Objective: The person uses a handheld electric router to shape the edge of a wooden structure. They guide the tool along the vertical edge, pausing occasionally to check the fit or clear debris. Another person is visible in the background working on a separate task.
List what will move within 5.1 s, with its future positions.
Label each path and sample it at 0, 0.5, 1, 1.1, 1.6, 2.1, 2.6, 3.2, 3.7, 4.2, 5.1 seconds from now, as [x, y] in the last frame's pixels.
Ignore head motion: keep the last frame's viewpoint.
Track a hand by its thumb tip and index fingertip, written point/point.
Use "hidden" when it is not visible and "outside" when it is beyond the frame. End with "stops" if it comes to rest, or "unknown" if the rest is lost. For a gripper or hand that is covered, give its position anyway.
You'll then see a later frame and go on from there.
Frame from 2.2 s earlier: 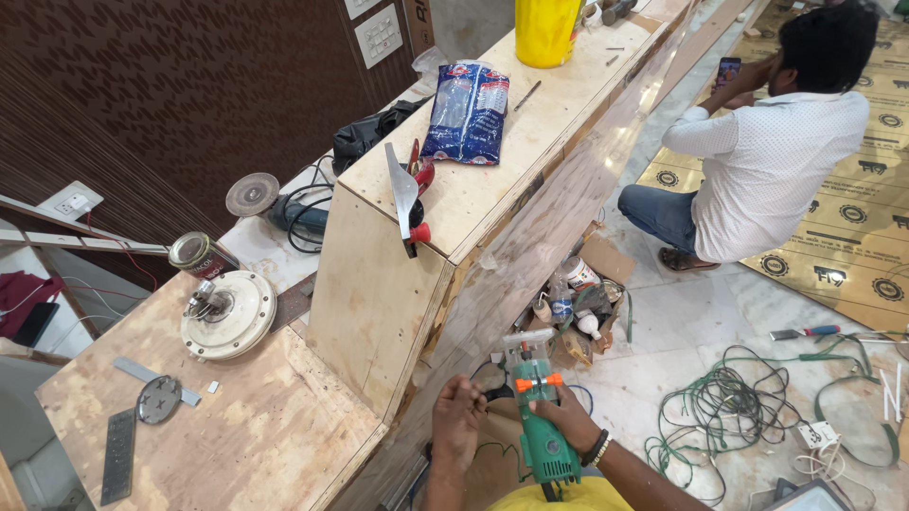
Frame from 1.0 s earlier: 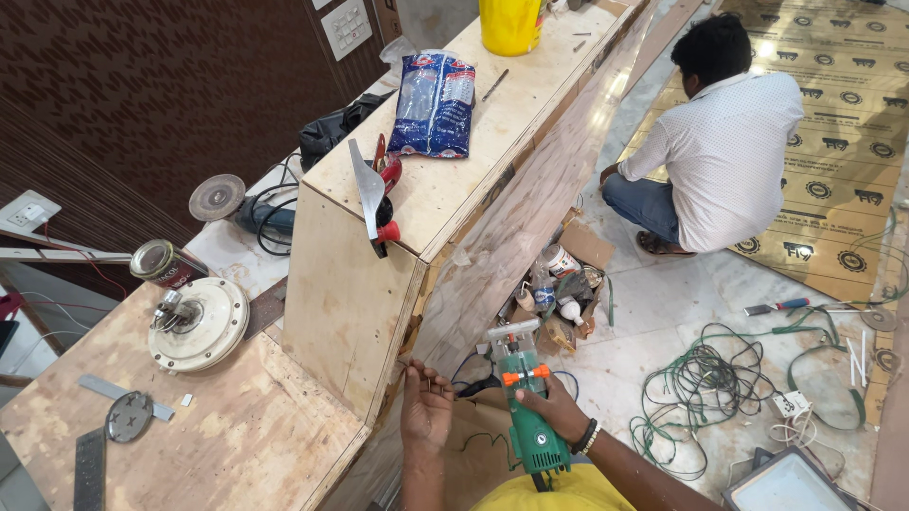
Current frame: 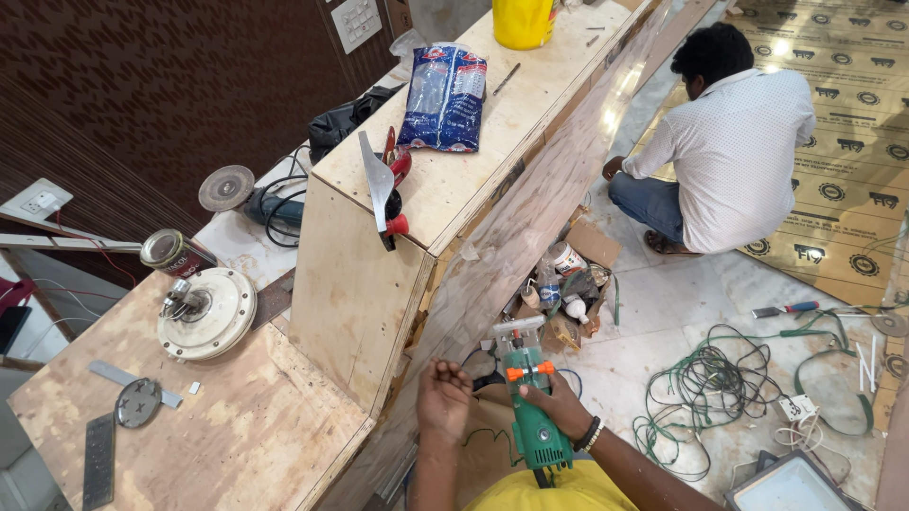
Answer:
green electric trim router: [533, 402] [527, 398] [522, 400] [523, 404] [507, 452] [491, 483] [533, 425] [533, 431] [507, 454] [484, 467] [488, 466]
left hand: [431, 362]/[436, 364] [476, 384]/[502, 386] [526, 426]/[522, 393] [529, 428]/[526, 400] [518, 477]/[519, 446] outside/[506, 481] [537, 454]/[537, 423] [535, 459]/[538, 416] [497, 491]/[512, 458] [483, 502]/[495, 472] [487, 488]/[501, 459]
right hand: [523, 390]/[520, 380] [518, 385]/[520, 361] [514, 395]/[514, 363] [513, 400]/[514, 365] [494, 454]/[496, 417] [477, 486]/[499, 437] [528, 422]/[530, 386] [527, 422]/[533, 398] [493, 452]/[517, 426] [463, 465]/[492, 428] [474, 459]/[480, 437]

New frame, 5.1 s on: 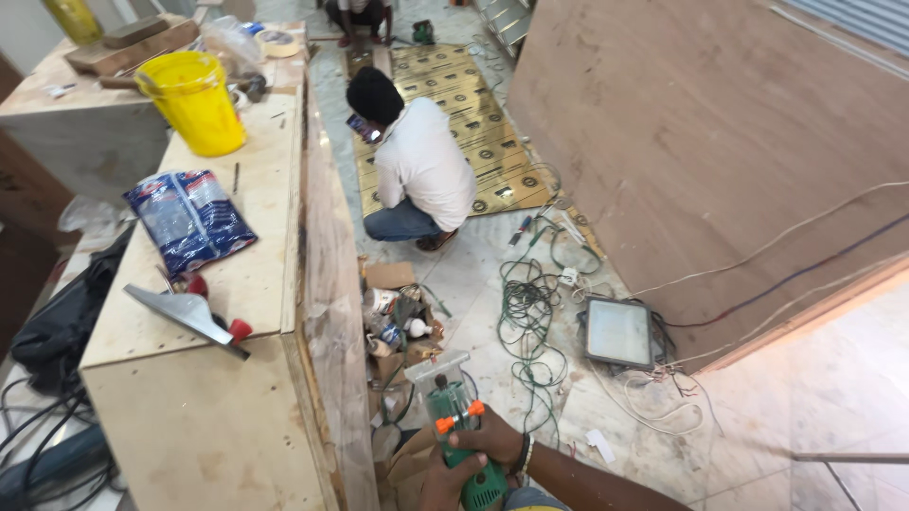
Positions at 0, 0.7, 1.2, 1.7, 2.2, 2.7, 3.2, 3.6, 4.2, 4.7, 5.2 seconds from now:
green electric trim router: [466, 440] [477, 447] [481, 437] [522, 425] [483, 424] [485, 417] [439, 450] [453, 434] [477, 419] [478, 425] [420, 489]
left hand: [479, 458]/[470, 433] [487, 468]/[481, 443] [496, 460]/[483, 430] [469, 468]/[455, 438] outside outside outside/[449, 507] outside/[438, 494] [510, 470]/[471, 461] [509, 475]/[481, 463] outside/[412, 480]
right hand: [453, 438]/[444, 425] [468, 435]/[454, 429] [478, 427]/[460, 420] [526, 409]/[501, 404] [485, 424]/[461, 423] [483, 410]/[458, 423] [447, 420]/[418, 427] [462, 408]/[442, 411] [473, 407]/[458, 410] [476, 423]/[462, 423] outside/[397, 478]

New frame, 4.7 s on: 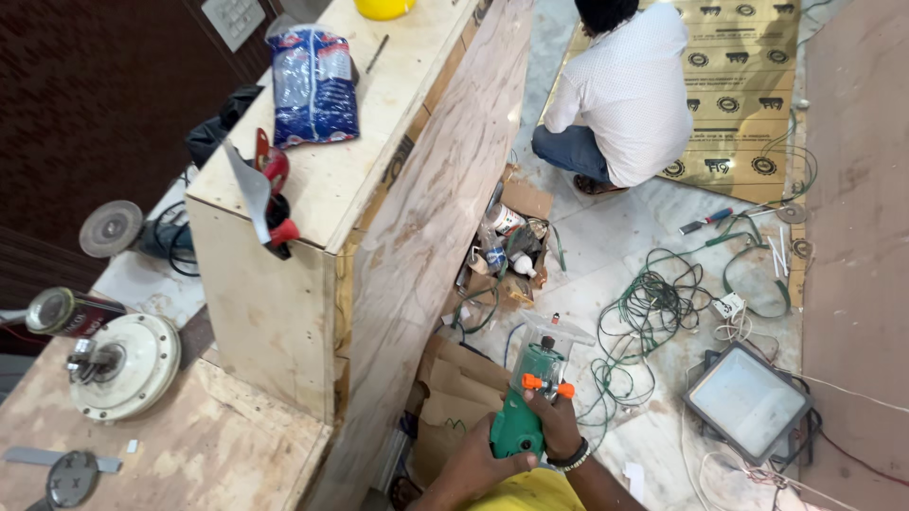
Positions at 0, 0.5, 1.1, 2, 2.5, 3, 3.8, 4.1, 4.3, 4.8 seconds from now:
green electric trim router: [530, 396] [450, 422] [290, 510] [245, 467] [246, 473] [250, 466] [247, 468] [248, 467] [246, 467] [240, 472]
left hand: [534, 460]/[514, 428] [469, 482]/[448, 409] outside/[293, 492] [266, 475]/[246, 476] [276, 480]/[262, 466] [285, 466]/[248, 464] [278, 468]/[243, 467] [279, 467]/[244, 466] [281, 465]/[241, 469] [275, 471]/[240, 472]
right hand: [529, 394]/[516, 383] [442, 450]/[437, 400] outside/[256, 506] [257, 500]/[277, 435] outside/[274, 448] outside/[281, 457] outside/[286, 460] outside/[287, 459] outside/[288, 461] outside/[282, 467]

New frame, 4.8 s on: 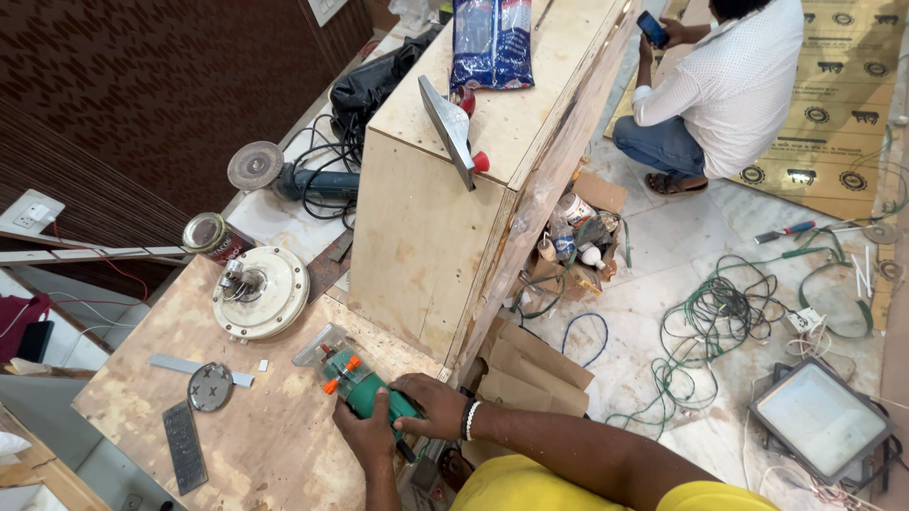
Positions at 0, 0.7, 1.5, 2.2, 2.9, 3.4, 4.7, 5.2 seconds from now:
green electric trim router: [355, 383] [356, 383] [345, 392] [350, 388] [350, 388] [352, 385] [328, 375] [322, 372]
left hand: [382, 390]/[345, 387] [380, 387]/[346, 385] [366, 396]/[340, 396] [368, 390]/[347, 377] [363, 389]/[341, 381] [366, 389]/[346, 388] [362, 366]/[307, 384] unknown
right hand: [398, 427]/[394, 385] [402, 425]/[395, 385] [395, 435]/[386, 395] [403, 434]/[390, 397] [402, 431]/[390, 393] [403, 427]/[393, 390] [494, 390]/[492, 371] [572, 327]/[590, 311]

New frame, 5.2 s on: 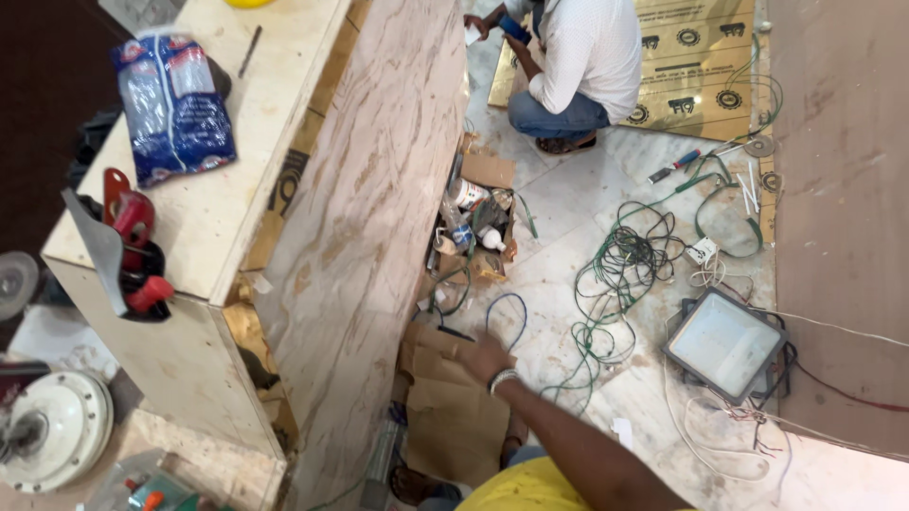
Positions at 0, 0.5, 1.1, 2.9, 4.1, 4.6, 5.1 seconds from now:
green electric trim router: [166, 495] [157, 495] [154, 504] [159, 509] outside [149, 510] [139, 493]
right hand: [455, 348]/[476, 324] [472, 333]/[485, 314] [558, 385]/[574, 392] [509, 384]/[519, 376] [499, 146]/[431, 143] [306, 46]/[305, 19] [275, 154]/[273, 136]

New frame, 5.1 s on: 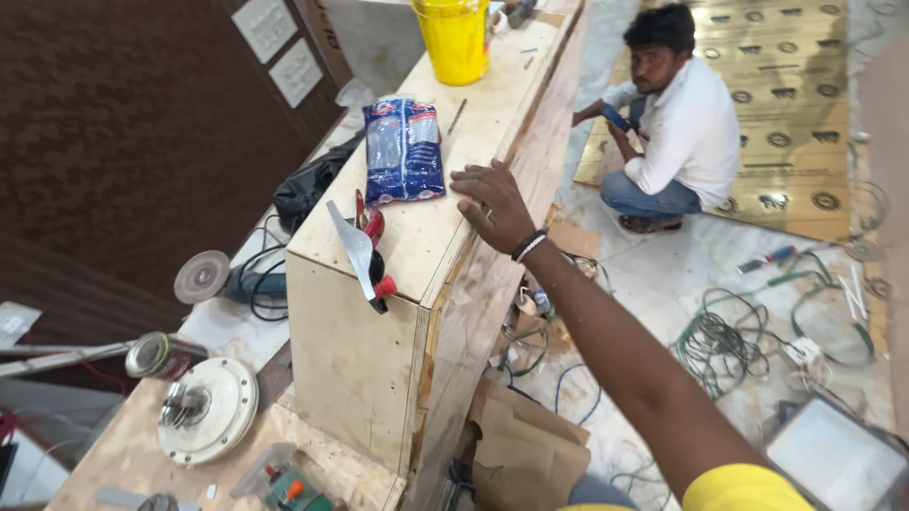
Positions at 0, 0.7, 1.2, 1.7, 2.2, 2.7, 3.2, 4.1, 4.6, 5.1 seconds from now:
small round blue container: hidden hidden outside outside outside [680, 36] [666, 60] [637, 71] [619, 60] [602, 14]
left hand: [366, 448]/[335, 442] [556, 172]/[530, 148] [530, 172]/[508, 151] [525, 197]/[497, 178] [538, 164]/[516, 140] [544, 164]/[521, 143] [539, 166]/[514, 150] [540, 160]/[509, 150] [544, 154]/[511, 144] [543, 150]/[509, 137]
right hand: [459, 203]/[456, 188] outside outside outside [675, 130]/[664, 137] [661, 153]/[661, 158] [667, 141]/[666, 150] [662, 123]/[655, 134] [645, 112]/[637, 124] [604, 301]/[608, 291]

